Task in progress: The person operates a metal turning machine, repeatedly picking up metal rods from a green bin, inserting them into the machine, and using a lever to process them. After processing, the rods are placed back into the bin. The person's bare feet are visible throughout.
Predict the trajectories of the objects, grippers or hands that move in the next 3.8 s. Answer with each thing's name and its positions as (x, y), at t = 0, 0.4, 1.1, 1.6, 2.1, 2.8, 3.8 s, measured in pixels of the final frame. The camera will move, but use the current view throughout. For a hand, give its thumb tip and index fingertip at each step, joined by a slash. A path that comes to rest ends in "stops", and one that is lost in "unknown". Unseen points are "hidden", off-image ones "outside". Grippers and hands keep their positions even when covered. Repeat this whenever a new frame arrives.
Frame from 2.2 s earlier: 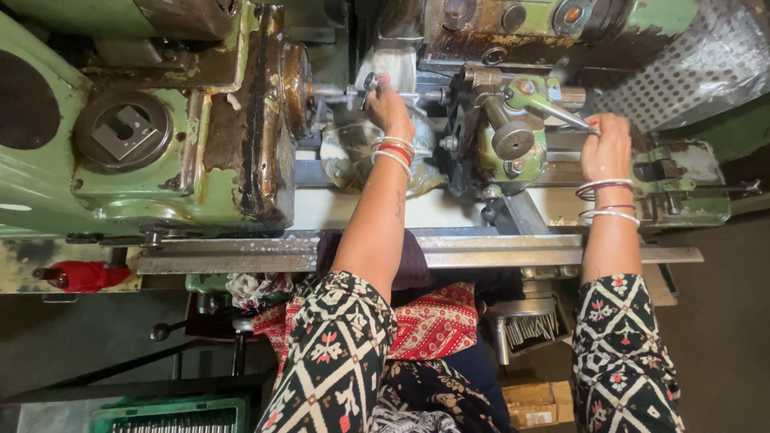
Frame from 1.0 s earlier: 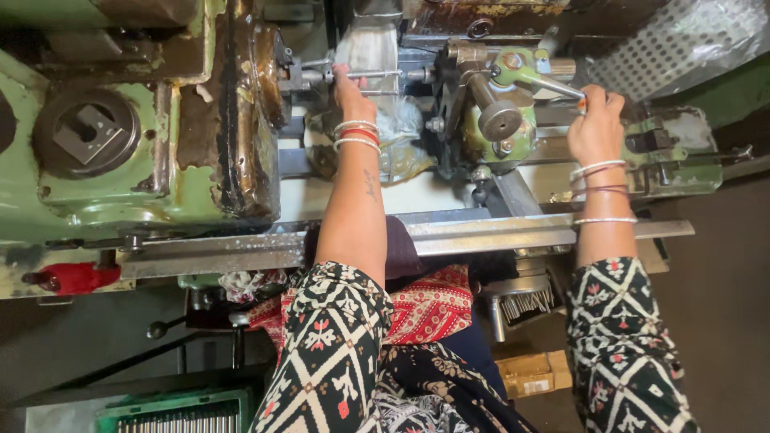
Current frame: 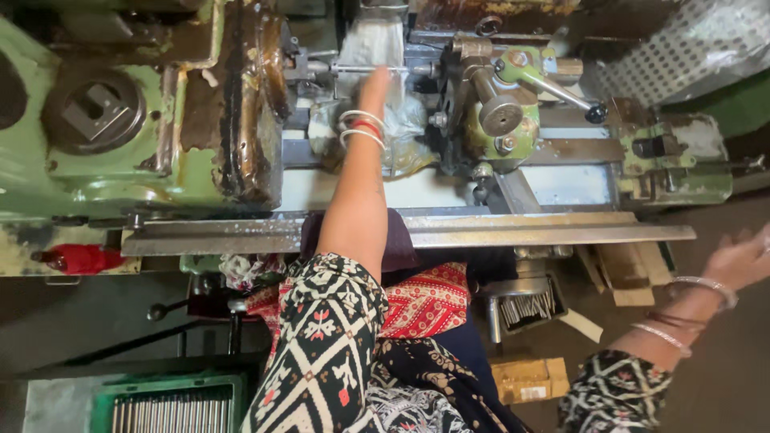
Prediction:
metal drive dog clamp: hidden hidden (195, 352) (204, 358) (196, 358) (246, 302) (228, 306)
left hand: (390, 58)/(387, 71) (399, 97)/(381, 67) (204, 355)/(187, 355) (224, 355)/(194, 348) (208, 355)/(201, 349) outside (165, 362)/(159, 356)
right hand: outside (571, 240)/(581, 225) (255, 319)/(259, 327) (225, 338)/(235, 348) (218, 337)/(221, 341) (260, 301)/(264, 303) (238, 300)/(240, 313)

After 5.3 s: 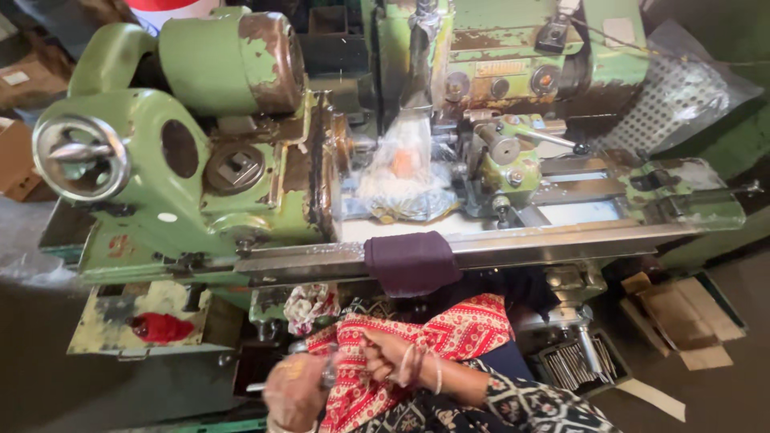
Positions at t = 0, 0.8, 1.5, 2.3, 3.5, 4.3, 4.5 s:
steel rod: (282, 384) hidden hidden (427, 155) (420, 151) stops
metal drive dog clamp: (328, 373) (242, 377) (278, 346) (402, 142) (394, 139) stops
left hand: (336, 358)/(316, 371) (258, 352)/(265, 378) (293, 322)/(296, 337) (407, 128)/(417, 137) (398, 129)/(403, 134) stops
right hand: (360, 329)/(365, 348) (487, 273)/(484, 280) (528, 261)/(524, 265) (571, 132)/(574, 132) (573, 140)/(576, 140) stops

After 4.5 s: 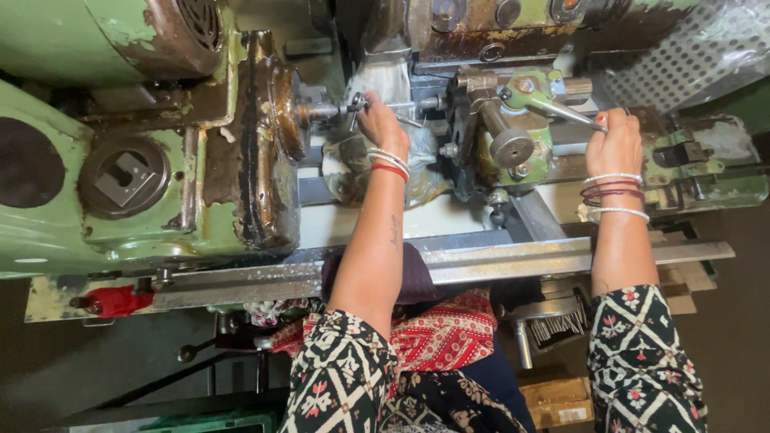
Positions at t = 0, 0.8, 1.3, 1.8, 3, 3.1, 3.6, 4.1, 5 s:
tailstock lever with black knob: (558, 111) (552, 116) (564, 106) (561, 114) (567, 129) stops
steel rod: (387, 106) (387, 104) (383, 127) (387, 123) hidden hidden outside outside outside
steel rod: (393, 115) (389, 107) (380, 111) (383, 107) (379, 122) (379, 122) hidden hidden hidden
metal drive dog clamp: (359, 102) (353, 102) (346, 111) (345, 110) hidden hidden hidden hidden hidden
metal drive dog clamp: (343, 111) (345, 110) hidden hidden (160, 385) (187, 413) outside outside (271, 356)
left hand: (364, 90)/(369, 95) (357, 82)/(365, 82) (348, 90)/(355, 93) (347, 85)/(354, 85) (162, 374)/(160, 379) (201, 397)/(182, 401) outside outside/(212, 429) outside
right hand: (602, 122)/(605, 119) (590, 144)/(594, 135) (603, 113)/(603, 106) (598, 134)/(595, 118) (450, 321)/(444, 312) (380, 340)/(379, 336) (235, 398)/(248, 408) (238, 419)/(249, 426) (292, 349)/(299, 354)

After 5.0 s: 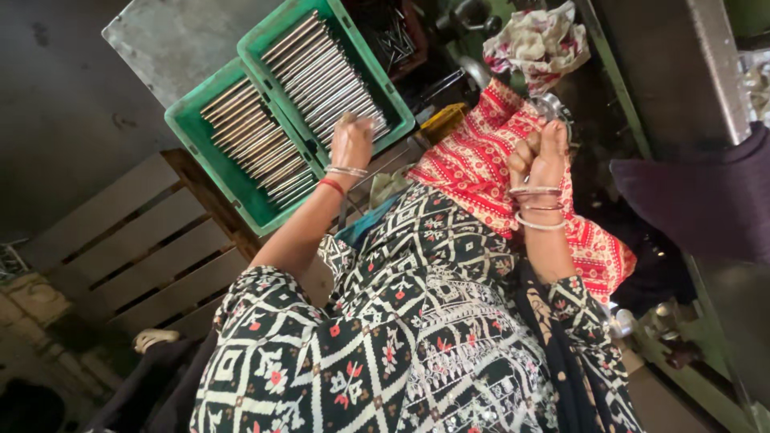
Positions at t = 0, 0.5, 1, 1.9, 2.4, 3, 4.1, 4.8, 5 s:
steel rod: hidden hidden (269, 144) (231, 114) (500, 134) (541, 147) (706, 154) outside outside
metal drive dog clamp: (552, 109) (540, 108) (550, 111) (530, 100) (534, 106) (552, 158) (688, 197) outside outside
left hand: (373, 128)/(378, 118) (356, 151)/(361, 146) (290, 137)/(285, 123) (229, 91)/(233, 79) (527, 122)/(543, 94) (555, 172)/(573, 158) (745, 208)/(701, 183) outside outside
right hand: (551, 125)/(545, 133) (546, 126)/(541, 129) (548, 124)/(544, 131) (541, 112)/(540, 127) (534, 112)/(517, 117) (549, 150)/(535, 170) outside outside outside

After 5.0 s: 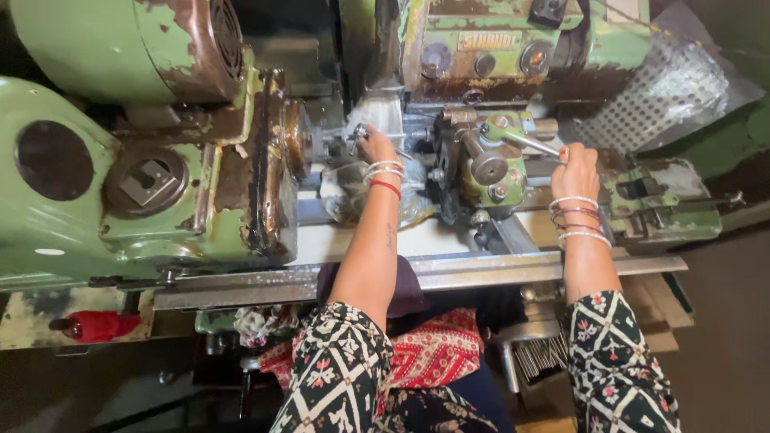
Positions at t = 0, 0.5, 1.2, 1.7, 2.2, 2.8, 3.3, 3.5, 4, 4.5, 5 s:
steel rod: (383, 135) (383, 135) (383, 135) (383, 135) (380, 137) (378, 155) (380, 153) (380, 153) (360, 169) (328, 195) (282, 291)
steel rod: (390, 147) (388, 142) (387, 143) (386, 143) (383, 140) (376, 143) (378, 139) (376, 139) stops
metal drive dog clamp: hidden (343, 139) (343, 139) (343, 139) (345, 142) hidden hidden hidden hidden hidden (175, 428)
metal drive dog clamp: (361, 131) (357, 130) (356, 131) (355, 130) (352, 129) (345, 138) (347, 140) (347, 139) (347, 141) (347, 141) hidden
left hand: (361, 117)/(370, 127) (362, 116)/(368, 123) (360, 117)/(365, 124) (361, 118)/(362, 127) (359, 109)/(368, 118) (344, 121)/(347, 124) (341, 119)/(353, 115) (342, 121)/(355, 120) (400, 128)/(402, 131) (346, 197)/(322, 183) (196, 417)/(178, 424)
right hand: (564, 159)/(565, 152) (563, 157)/(564, 151) (564, 163)/(564, 152) (564, 163)/(564, 151) (562, 154)/(556, 162) (562, 143)/(561, 145) (553, 171)/(558, 168) (556, 174)/(560, 165) (710, 259)/(730, 235) (571, 302)/(578, 288) (311, 385)/(307, 373)

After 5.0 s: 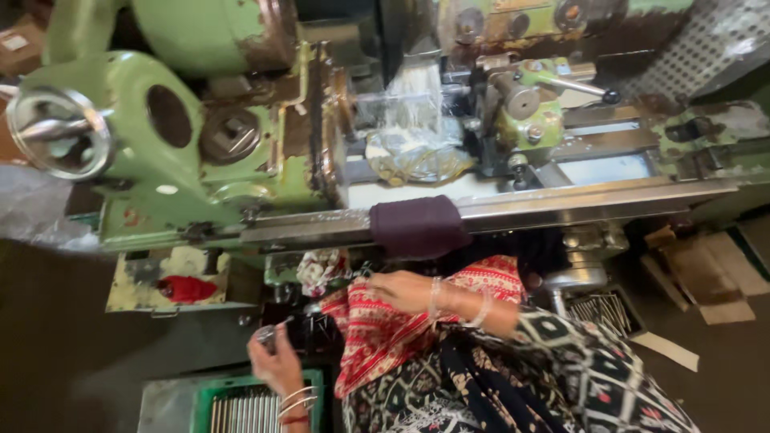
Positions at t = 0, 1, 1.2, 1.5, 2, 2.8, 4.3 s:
steel rod: (348, 210) (292, 354) (294, 351) (299, 381) (305, 423) (317, 423) hidden
steel rod: hidden hidden hidden hidden hidden outside (339, 345)
metal drive dog clamp: (266, 337) (320, 339) (312, 327) (305, 331) (347, 282) (346, 279) (335, 292)
left hand: (282, 327)/(268, 333) (319, 344)/(306, 329) (321, 331)/(302, 324) (306, 324)/(290, 321) (289, 410)/(285, 400) outside (330, 302)/(329, 290)
right hand: (374, 297)/(370, 290) (322, 326)/(327, 331) (329, 319)/(330, 322) (328, 316)/(325, 323) (361, 283)/(361, 285) (358, 282)/(361, 283) (349, 298)/(347, 290)

